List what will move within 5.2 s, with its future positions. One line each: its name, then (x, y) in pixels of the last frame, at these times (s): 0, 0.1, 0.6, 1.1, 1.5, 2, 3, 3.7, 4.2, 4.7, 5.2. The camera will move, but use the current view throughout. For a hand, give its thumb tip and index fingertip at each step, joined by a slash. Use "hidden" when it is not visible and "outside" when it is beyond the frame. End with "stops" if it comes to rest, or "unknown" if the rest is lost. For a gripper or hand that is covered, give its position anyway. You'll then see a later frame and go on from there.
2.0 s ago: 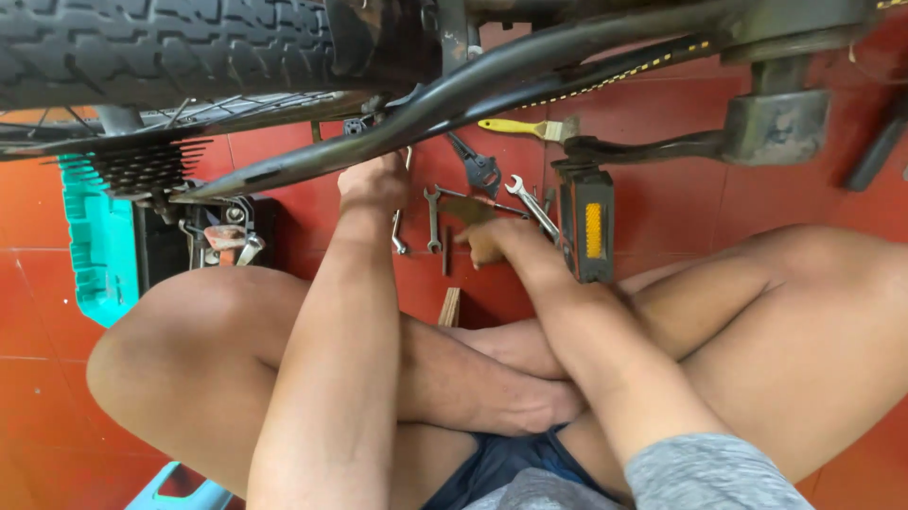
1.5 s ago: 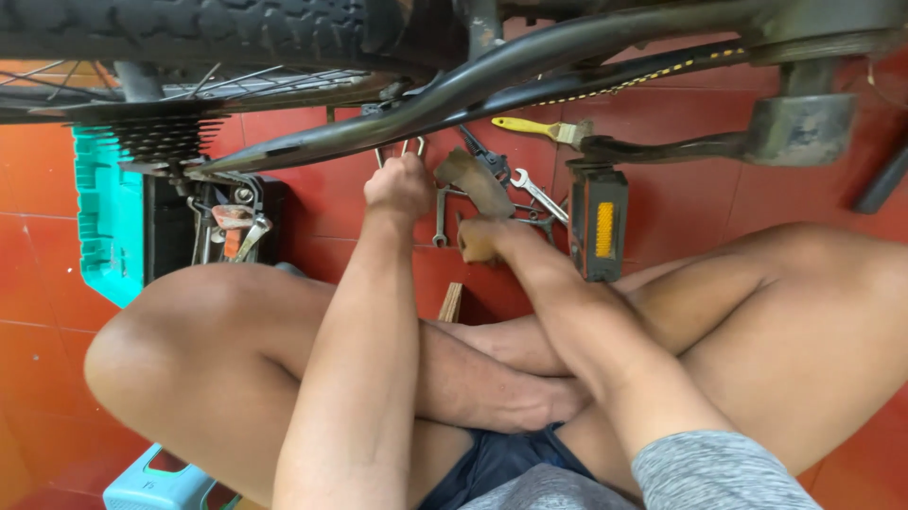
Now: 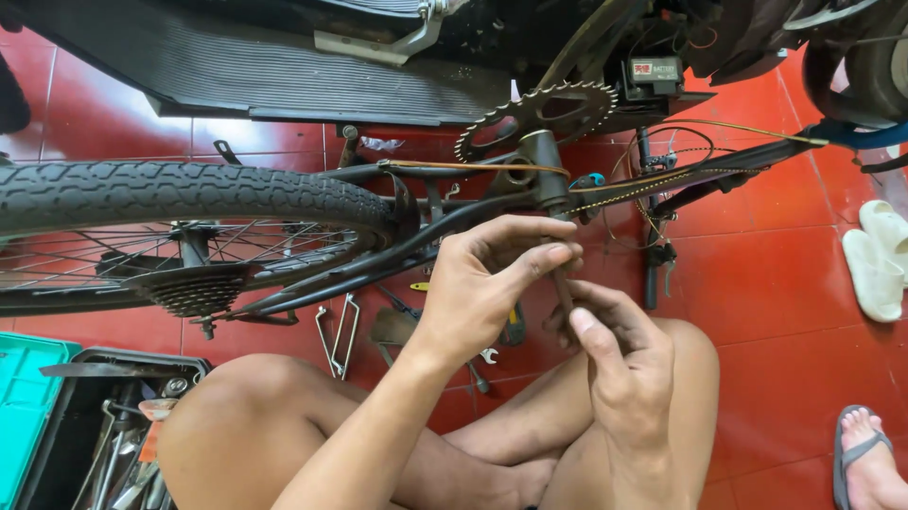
thin brown metal file: (563, 290) (568, 270) (580, 114) (560, 94) (561, 95) (604, 132) (573, 123) (567, 126) (569, 123) (587, 160) (579, 131)
bicycle crankset with chainring and pedals: (536, 122) (536, 122) (541, 110) (545, 96) (547, 98) (552, 100) (547, 104) (544, 98) stops
left hand: (559, 257)/(569, 231) (560, 242)/(573, 216) (514, 121)/(526, 85) (500, 109)/(520, 83) (495, 109)/(516, 85) (497, 112)/(517, 90) (501, 112)/(513, 97) (510, 115)/(507, 106) (502, 117)/(522, 89) (500, 113)/(519, 88) (502, 111)/(507, 99)
right hand: (584, 322)/(567, 289) (575, 302)/(575, 280) (573, 113)/(577, 98) (533, 99)/(552, 73) (538, 100)/(544, 71) (584, 116)/(597, 111) (556, 104)/(566, 98) (551, 109)/(546, 102) (551, 107)/(551, 92) (562, 124)/(551, 129) (558, 97)/(567, 85)

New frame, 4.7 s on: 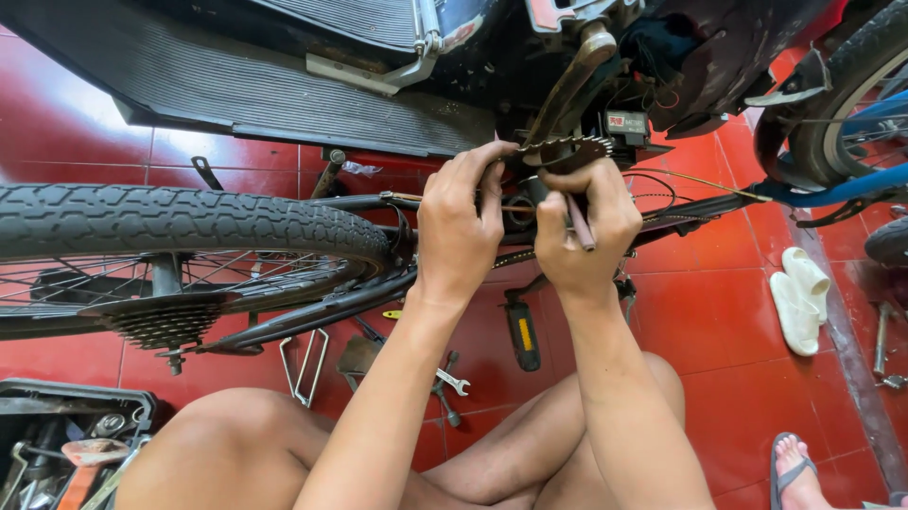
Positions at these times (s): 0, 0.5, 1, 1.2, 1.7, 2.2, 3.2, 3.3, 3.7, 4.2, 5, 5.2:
thin brown metal file: (575, 215) (572, 190) (559, 181) (566, 204) (557, 185) (572, 181) (574, 196) (568, 182) (575, 218) (551, 214) (563, 191) (553, 174)
left hand: (496, 165)/(516, 144) (499, 163)/(503, 152) (509, 168)/(522, 142) (507, 169)/(520, 143) (509, 168)/(517, 146) (510, 168)/(511, 154) (516, 174)/(530, 138) stops
right hand: (554, 181)/(544, 184) (556, 158)/(565, 149) (543, 158)/(547, 144) (547, 171)/(550, 173) (538, 160)/(543, 147) (550, 157)/(560, 138) (563, 162)/(563, 147) (552, 157)/(562, 139) (558, 184)/(553, 188) (535, 177)/(532, 185) (547, 161)/(551, 150) (537, 154)/(540, 139)

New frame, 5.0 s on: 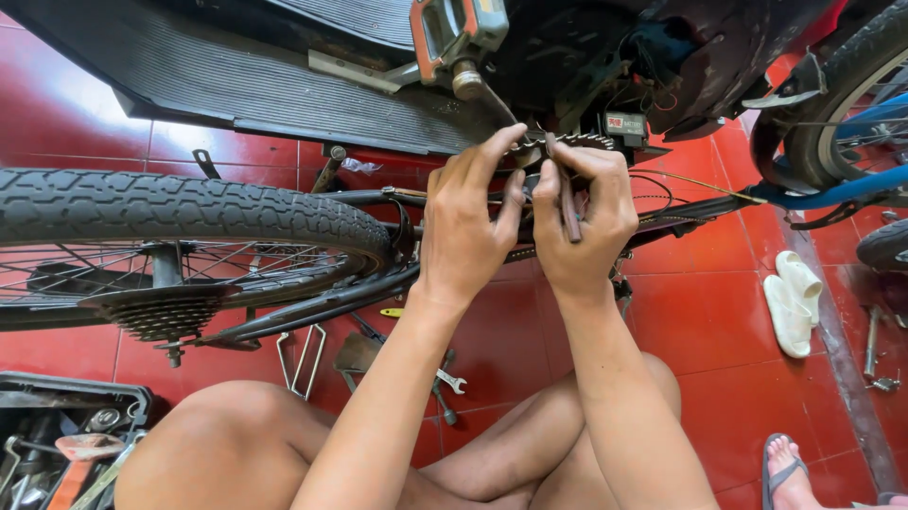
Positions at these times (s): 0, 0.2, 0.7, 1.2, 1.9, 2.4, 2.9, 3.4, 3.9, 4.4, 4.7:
thin brown metal file: (563, 190) (553, 173) (537, 203) (565, 198) (567, 171) (564, 169) (561, 166) (546, 167) (565, 180) (542, 187) (528, 182)
left hand: (518, 174)/(522, 127) (513, 174)/(526, 135) (511, 172)/(510, 147) (501, 164)/(509, 148) (506, 164)/(520, 145) (517, 166)/(518, 133) (525, 175)/(526, 162) (499, 162)/(507, 147) stops
right hand: (547, 160)/(551, 149) (536, 152)/(540, 137) (518, 169)/(516, 175) (537, 167)/(532, 171) (541, 149)/(543, 149) (593, 129)/(570, 130) (560, 143)/(559, 133) (517, 155)/(532, 161) (534, 158)/(550, 169) (520, 174)/(530, 175) (509, 173)/(514, 173)

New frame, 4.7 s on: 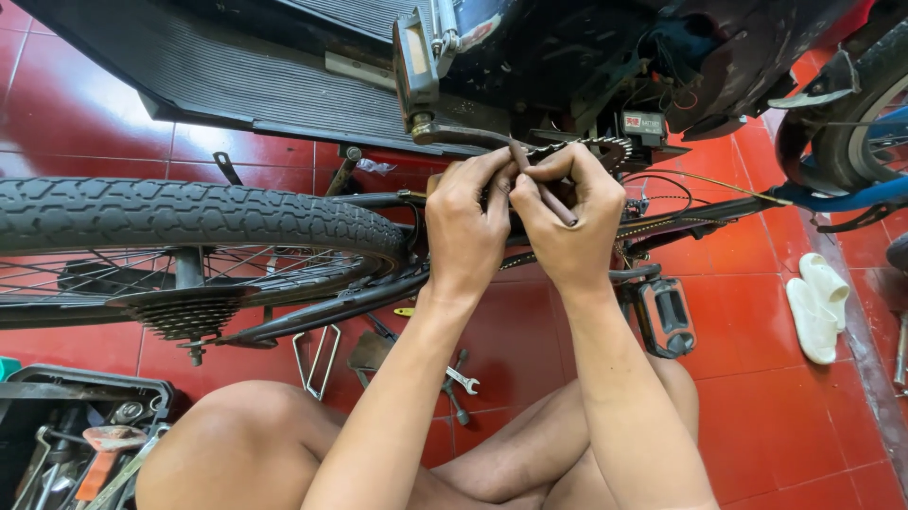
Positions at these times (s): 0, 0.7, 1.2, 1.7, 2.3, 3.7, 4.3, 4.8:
thin brown metal file: (542, 186) (542, 181) (552, 194) (600, 179) (579, 175) (570, 180) (592, 204) (589, 202)
left hand: (509, 169)/(520, 152) (510, 166)/(519, 151) (510, 164)/(523, 149) (518, 166)/(528, 144) (529, 172)/(540, 136) (518, 172)/(534, 147) stops
right hand: (523, 176)/(528, 176) (527, 166)/(521, 157) (536, 175)/(528, 168) (596, 160)/(597, 146) (556, 153)/(568, 147) (551, 160)/(554, 162) (567, 177)/(564, 186) (568, 181)/(566, 187)

